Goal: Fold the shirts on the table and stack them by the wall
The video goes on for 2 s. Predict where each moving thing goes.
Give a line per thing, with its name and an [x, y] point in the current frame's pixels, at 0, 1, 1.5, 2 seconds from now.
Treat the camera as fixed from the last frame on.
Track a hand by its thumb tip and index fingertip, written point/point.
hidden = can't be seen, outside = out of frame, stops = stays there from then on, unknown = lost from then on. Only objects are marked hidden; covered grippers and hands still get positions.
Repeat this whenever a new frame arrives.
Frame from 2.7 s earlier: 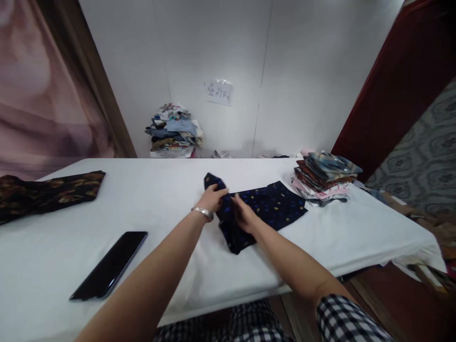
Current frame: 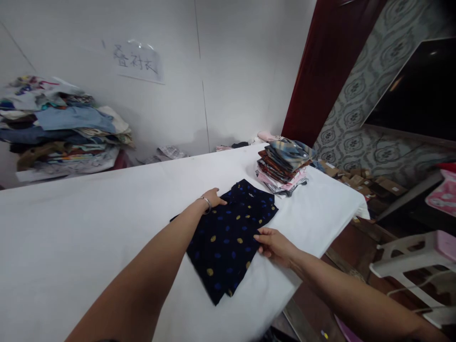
navy shirt with blue and yellow dots: [228, 234] [193, 210] [191, 257] [195, 257]
left hand: [226, 203]/[219, 189] [154, 233]/[149, 206] [140, 295]/[133, 276] [147, 303]/[144, 281]
right hand: [252, 238]/[258, 237] [236, 220]/[233, 203] [235, 250]/[232, 230] [236, 248]/[231, 234]

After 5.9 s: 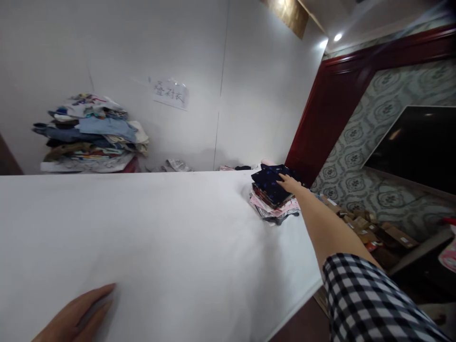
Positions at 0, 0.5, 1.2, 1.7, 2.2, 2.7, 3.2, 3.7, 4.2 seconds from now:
black shirt with gold floral print: hidden hidden hidden hidden hidden [111, 247] [124, 251] [98, 307] outside
right hand: [276, 181]/[278, 175] [166, 278]/[159, 271] [124, 287]/[104, 280] [126, 293]/[105, 282] [122, 293]/[112, 280] [156, 237]/[163, 226] [97, 306]/[116, 303] [170, 225]/[170, 223] [152, 236]/[148, 231]

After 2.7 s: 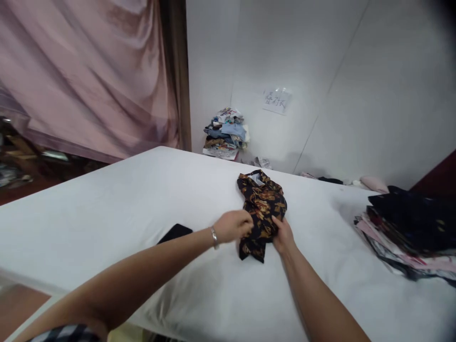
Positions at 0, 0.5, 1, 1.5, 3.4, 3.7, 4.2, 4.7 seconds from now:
black shirt with gold floral print: [261, 209] [264, 216] [265, 244] [253, 262] [291, 215] [285, 212] [284, 214] [282, 223]
left hand: [251, 227]/[253, 228] [251, 198]/[249, 200] [251, 236]/[248, 230] [248, 290]/[245, 299] unknown
right hand: [272, 214]/[273, 208] [247, 241]/[251, 245] [287, 210]/[283, 208] [269, 213]/[267, 208] [347, 230]/[346, 228] [334, 254]/[339, 241] [306, 258]/[300, 250] [295, 292]/[291, 262]

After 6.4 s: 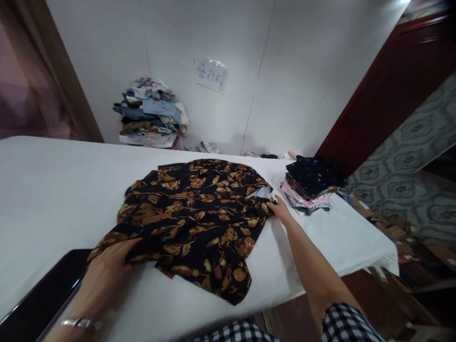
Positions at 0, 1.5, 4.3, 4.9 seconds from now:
black shirt with gold floral print: [198, 217] [207, 215] [212, 192] [210, 191]
left hand: [123, 259]/[138, 240] [168, 270]/[183, 253] [161, 188]/[156, 187] [146, 206]/[143, 211]
right hand: [267, 200]/[273, 195] [262, 258]/[252, 247] unknown

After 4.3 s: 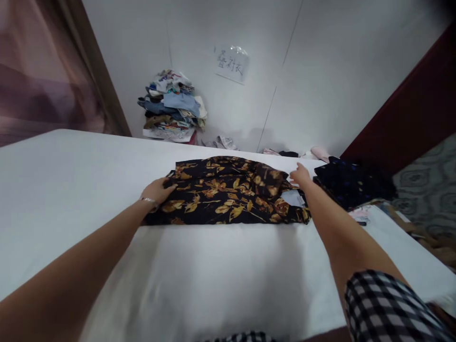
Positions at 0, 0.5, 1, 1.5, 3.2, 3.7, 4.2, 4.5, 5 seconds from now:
black shirt with gold floral print: [228, 192] [226, 192] [224, 211] [226, 211] [218, 204] [217, 207] [222, 212] stops
left hand: [178, 185]/[172, 184] [162, 204]/[160, 208] [145, 245]/[142, 241] [152, 228]/[149, 229] unknown

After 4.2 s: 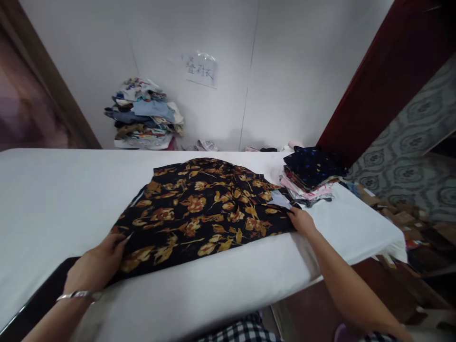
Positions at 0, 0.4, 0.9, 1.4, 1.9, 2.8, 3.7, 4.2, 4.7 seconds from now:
left hand: [126, 236]/[122, 240] [131, 230]/[128, 229] [175, 238]/[177, 232] [195, 219]/[202, 211] [183, 131]/[196, 131] [129, 236]/[136, 230] unknown
right hand: [288, 212]/[287, 214] [278, 200]/[275, 193] [259, 170]/[260, 166] [240, 247]/[232, 234] [247, 226]/[241, 216] [270, 209]/[266, 202] [277, 216]/[267, 211] [262, 230]/[255, 219] [246, 221]/[240, 208]

